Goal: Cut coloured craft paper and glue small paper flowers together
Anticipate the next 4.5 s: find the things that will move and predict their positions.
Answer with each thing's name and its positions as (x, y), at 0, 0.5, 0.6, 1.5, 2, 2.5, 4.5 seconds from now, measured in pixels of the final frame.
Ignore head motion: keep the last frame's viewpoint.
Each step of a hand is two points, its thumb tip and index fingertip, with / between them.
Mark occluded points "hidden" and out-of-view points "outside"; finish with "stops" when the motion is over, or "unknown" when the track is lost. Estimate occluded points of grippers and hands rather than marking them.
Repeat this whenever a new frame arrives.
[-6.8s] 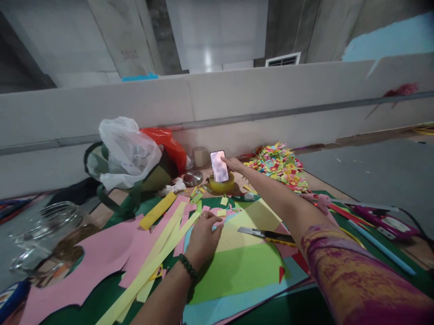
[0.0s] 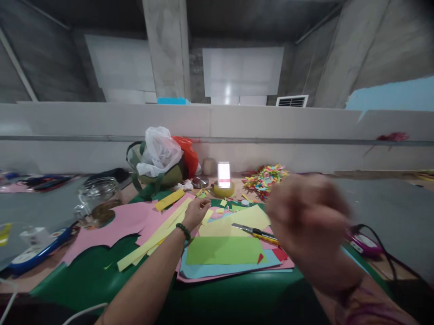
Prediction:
left hand: (209, 203)/(211, 204) (213, 196)/(215, 200) (217, 200)/(218, 201) (213, 199)/(214, 204) (204, 211)/(201, 211) (196, 214)/(193, 212) unknown
right hand: (271, 201)/(266, 211) (215, 197)/(217, 207) (217, 195)/(219, 207) (223, 189)/(217, 207) (222, 195)/(223, 204) (224, 208)/(225, 211) (225, 209)/(218, 200)

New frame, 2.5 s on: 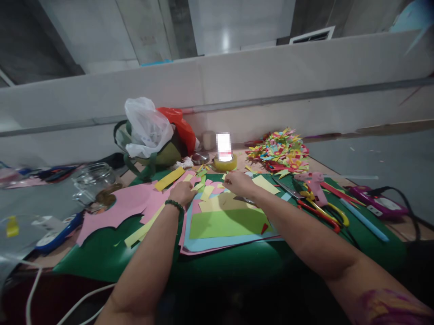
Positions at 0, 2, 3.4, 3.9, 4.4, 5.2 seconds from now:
short pale yellow paper strip: hidden hidden (197, 173) (201, 186) (200, 184) (207, 179)
right hand: (224, 183)/(226, 186) (226, 183)/(219, 175) (215, 171)/(214, 172) (218, 177)/(215, 177) (220, 177)/(217, 178) (217, 181)/(214, 175)

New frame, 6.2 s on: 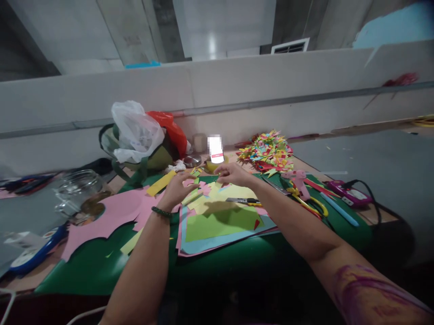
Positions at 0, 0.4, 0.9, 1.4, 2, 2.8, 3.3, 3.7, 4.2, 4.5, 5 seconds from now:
pink hot glue gun: (298, 181) (298, 181) (298, 181) (299, 182) (283, 190) (249, 206) (252, 207) (292, 176) (294, 177) (288, 176) (288, 176)
short pale yellow paper strip: (194, 181) (211, 188) (222, 205) (226, 210) (232, 217) (232, 218) (233, 218) (229, 216) (224, 212) (225, 207) (224, 205)
left hand: (203, 184)/(198, 184) (216, 189)/(209, 196) (224, 214)/(224, 209) (228, 220)/(225, 223) (225, 228)/(230, 233) (224, 228)/(230, 234) (226, 227)/(230, 234) (225, 219)/(223, 218) (225, 211)/(220, 217) (225, 207)/(220, 211) (224, 205)/(221, 208)
right hand: (218, 181)/(215, 175) (224, 158)/(223, 153) (279, 201)/(275, 203) (290, 187)/(301, 186) unknown

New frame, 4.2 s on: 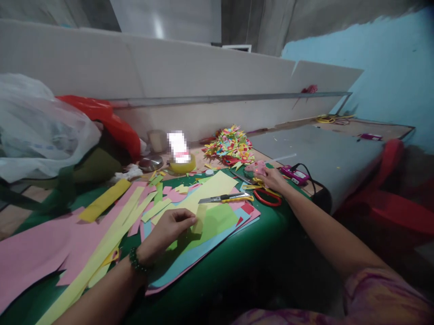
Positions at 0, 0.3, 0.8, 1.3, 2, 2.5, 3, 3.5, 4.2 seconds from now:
short pale yellow paper strip: (199, 219) (199, 214) (198, 213) (199, 208) (201, 216) (198, 212) (201, 209) (202, 212) (205, 216)
left hand: (199, 219)/(194, 226) (199, 215)/(193, 220) (198, 214)/(194, 216) (200, 215)/(200, 217) (200, 214)/(196, 218) (199, 213)/(197, 217) (201, 214)/(201, 219) (202, 217)/(201, 221) (203, 220)/(204, 225)
right hand: (252, 173)/(261, 180) (259, 176)/(266, 181) (202, 217)/(200, 222) (200, 207)/(208, 208) (206, 215)/(205, 202) (201, 218)/(201, 220) (200, 214)/(210, 209) (200, 217)/(210, 211) (202, 216)/(204, 202)

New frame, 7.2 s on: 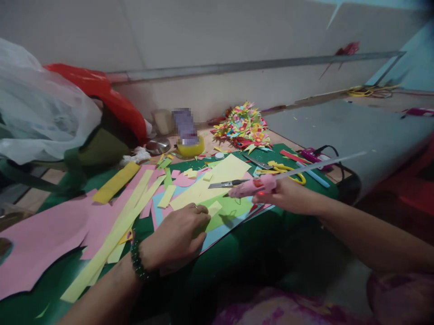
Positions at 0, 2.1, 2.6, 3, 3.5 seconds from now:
pink hot glue gun: (258, 186) (273, 148) stops
short pale yellow paper strip: (214, 209) (198, 198) (194, 195) (198, 190) (199, 192)
left hand: (204, 231)/(211, 231) (206, 200)/(193, 209) (198, 192)/(191, 204) (200, 194)/(194, 208) (200, 195)/(195, 210)
right hand: (246, 202)/(235, 200) (275, 156)/(282, 161) (202, 199)/(200, 203) (198, 191)/(207, 193) (199, 191)/(209, 192)

